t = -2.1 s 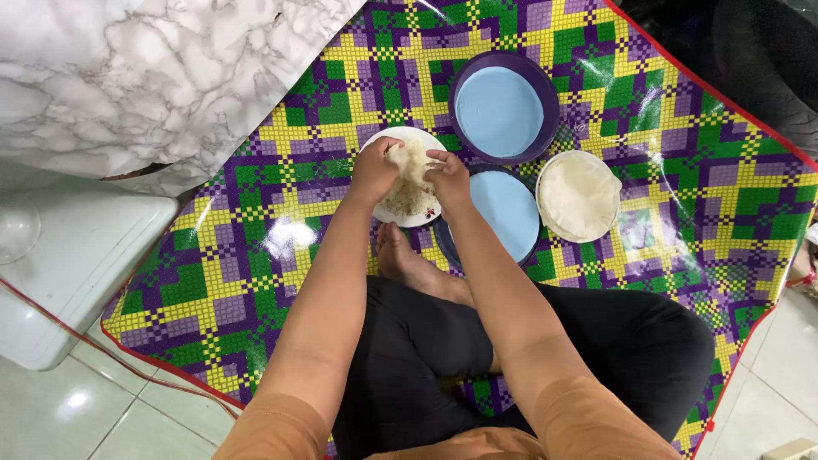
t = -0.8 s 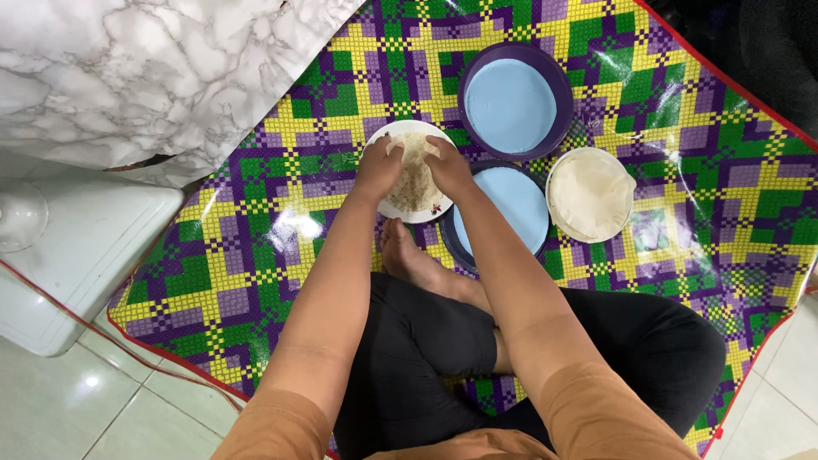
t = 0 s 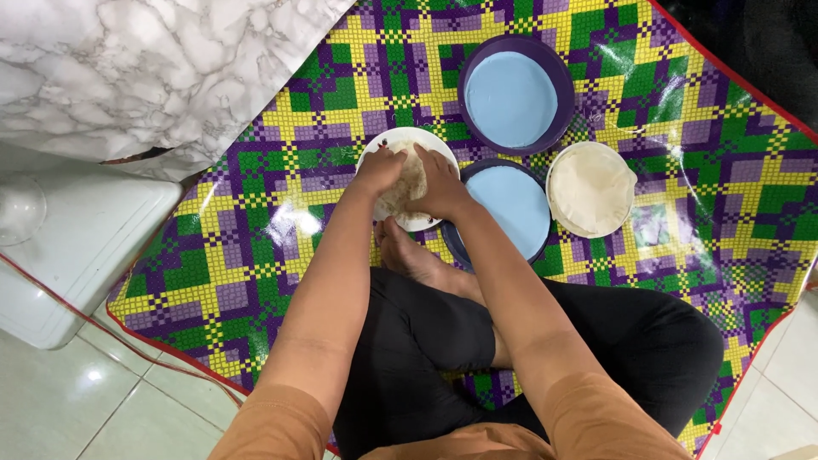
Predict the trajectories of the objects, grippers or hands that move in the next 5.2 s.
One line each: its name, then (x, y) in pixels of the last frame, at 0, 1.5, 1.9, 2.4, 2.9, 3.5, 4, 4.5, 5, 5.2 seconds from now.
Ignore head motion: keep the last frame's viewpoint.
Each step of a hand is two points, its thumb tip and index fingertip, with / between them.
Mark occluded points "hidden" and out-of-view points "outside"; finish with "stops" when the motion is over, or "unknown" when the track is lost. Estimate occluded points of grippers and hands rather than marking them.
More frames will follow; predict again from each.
left hand: (408, 148)/(394, 154) (400, 158)/(407, 155) (395, 157)/(402, 156) (432, 180)/(400, 153) (407, 171)/(403, 156) (392, 162)/(385, 157) (408, 162)/(389, 157) (405, 162)/(384, 154) (418, 157)/(404, 160) (418, 157)/(398, 156)
right hand: (398, 204)/(416, 146) (419, 183)/(422, 157) (421, 191)/(417, 160) (449, 172)/(443, 148) (436, 182)/(439, 163) (447, 165)/(452, 162) (433, 155)/(441, 161) (432, 158)/(440, 168) (429, 154)/(416, 166) (428, 155)/(420, 162)

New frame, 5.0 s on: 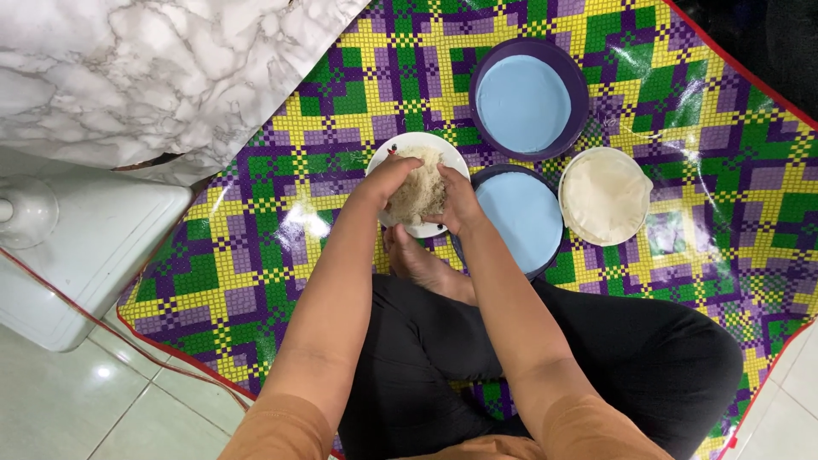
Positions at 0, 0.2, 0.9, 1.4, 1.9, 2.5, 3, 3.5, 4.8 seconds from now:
left hand: (430, 164)/(415, 167) (431, 165)/(409, 162) (424, 161)/(410, 167) (422, 151)/(411, 163) (419, 150)/(409, 166) (420, 157)/(405, 173) (416, 166)/(409, 180) (411, 174)/(406, 177) (411, 178)/(414, 181)
right hand: (441, 160)/(427, 172) (440, 162)/(431, 168) (443, 164)/(423, 170) (451, 159)/(429, 166) (447, 169)/(443, 162) (412, 192)/(405, 191) (407, 189)/(397, 193) (417, 212)/(410, 202) (419, 212)/(418, 198)

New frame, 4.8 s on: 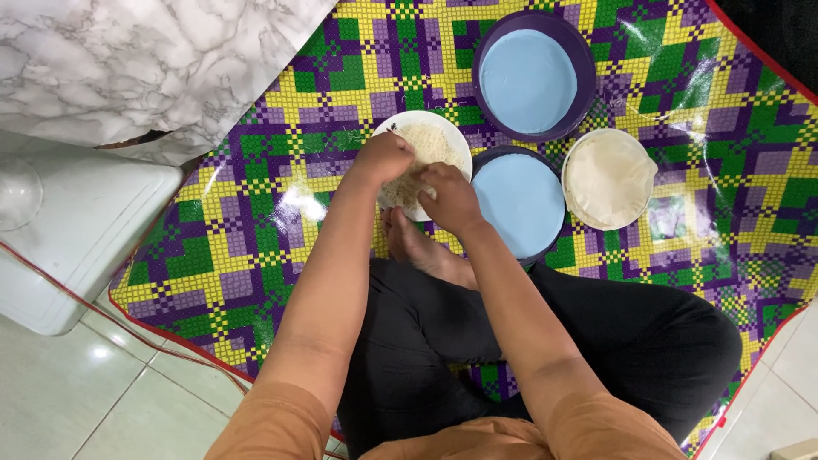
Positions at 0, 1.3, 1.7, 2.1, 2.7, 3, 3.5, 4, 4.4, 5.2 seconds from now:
left hand: (412, 158)/(415, 162) (406, 157)/(413, 158) (408, 148)/(409, 130) (409, 152)/(413, 123) (410, 150)/(412, 118) (407, 147)/(411, 116) (405, 165)/(411, 143) (407, 161)/(406, 146) (416, 167)/(413, 163) (426, 128)/(418, 145)
right hand: (419, 194)/(418, 180) (440, 170)/(445, 150) (438, 166)/(435, 149) (432, 163)/(431, 140) (434, 155)/(435, 138) (412, 143)/(411, 113) (421, 184)/(428, 140) (400, 191)/(434, 134) (404, 186)/(426, 151) (412, 162)/(433, 131)

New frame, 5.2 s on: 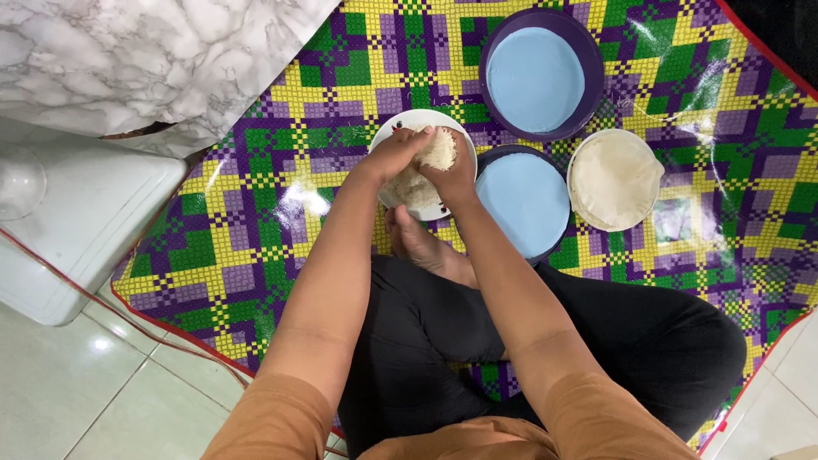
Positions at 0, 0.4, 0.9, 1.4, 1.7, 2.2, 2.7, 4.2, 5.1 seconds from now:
left hand: (435, 126)/(425, 143) (425, 121)/(418, 136) (422, 150)/(416, 138) (426, 156)/(416, 140) (429, 154)/(414, 134) (444, 160)/(417, 132) (428, 161)/(403, 127) (416, 158)/(421, 135) (403, 157)/(415, 133)
right hand: (419, 160)/(441, 129) (417, 166)/(440, 128) (420, 169)/(439, 125) (422, 178)/(440, 141) (427, 169)/(445, 131) (430, 174)/(436, 129) (436, 170)/(438, 140) (433, 168)/(427, 131) (434, 200)/(431, 169)

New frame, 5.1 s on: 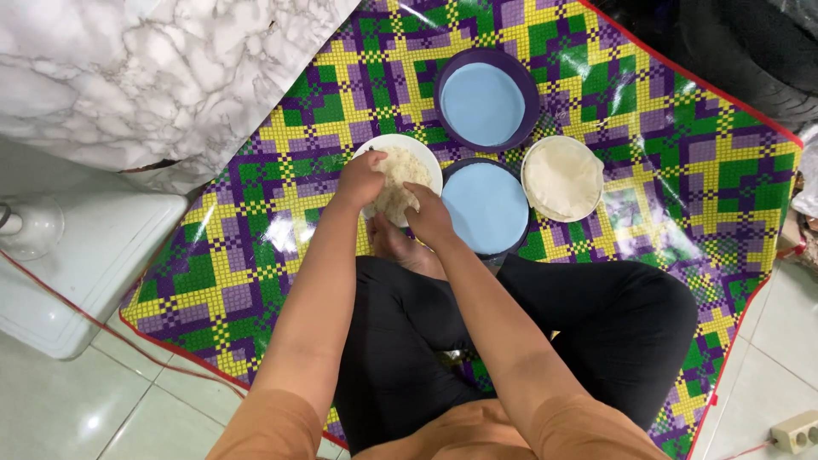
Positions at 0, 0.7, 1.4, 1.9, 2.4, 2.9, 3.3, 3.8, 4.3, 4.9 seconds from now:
left hand: (378, 177)/(387, 156) (381, 155)/(383, 171) (383, 150)/(385, 147) (389, 144)/(397, 148) (367, 136)/(394, 143) (402, 165)/(398, 198) (390, 157)/(388, 179) (394, 154)/(392, 171) (383, 145)/(385, 151) (386, 140)/(382, 157)
right hand: (409, 210)/(404, 184) (421, 167)/(406, 168) (434, 163)/(417, 168) (447, 153)/(426, 152) (439, 165)/(399, 163) (431, 174)/(417, 179) (428, 158)/(422, 164) (418, 174)/(405, 175) (435, 170)/(417, 172) (437, 154)/(419, 159)

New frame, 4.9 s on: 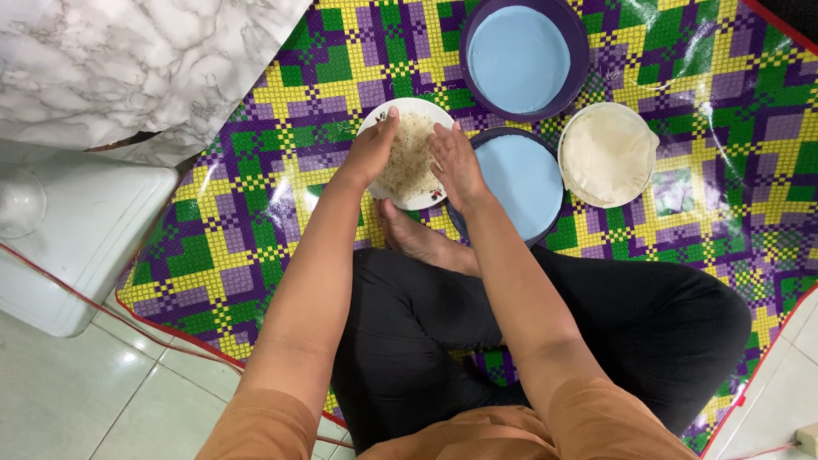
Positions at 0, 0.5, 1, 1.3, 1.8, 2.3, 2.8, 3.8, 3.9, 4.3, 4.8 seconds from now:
left hand: (399, 107)/(394, 124) (395, 104)/(401, 115) (413, 136)/(408, 158) (414, 136)/(407, 140) (412, 135)/(401, 134) (408, 131)/(394, 125) (404, 126)/(395, 147) (399, 137)/(390, 164) (408, 138)/(395, 162) (411, 141)/(409, 149) (406, 132)/(398, 156)
right hand: (460, 122)/(439, 125) (453, 145)/(438, 138) (413, 195)/(420, 165) (411, 196)/(415, 167) (409, 195)/(415, 167) (410, 194)/(415, 168) (409, 196)/(414, 168) (414, 162)/(418, 146) (415, 161)/(420, 143) (407, 158)/(408, 146) (412, 161)/(412, 154)

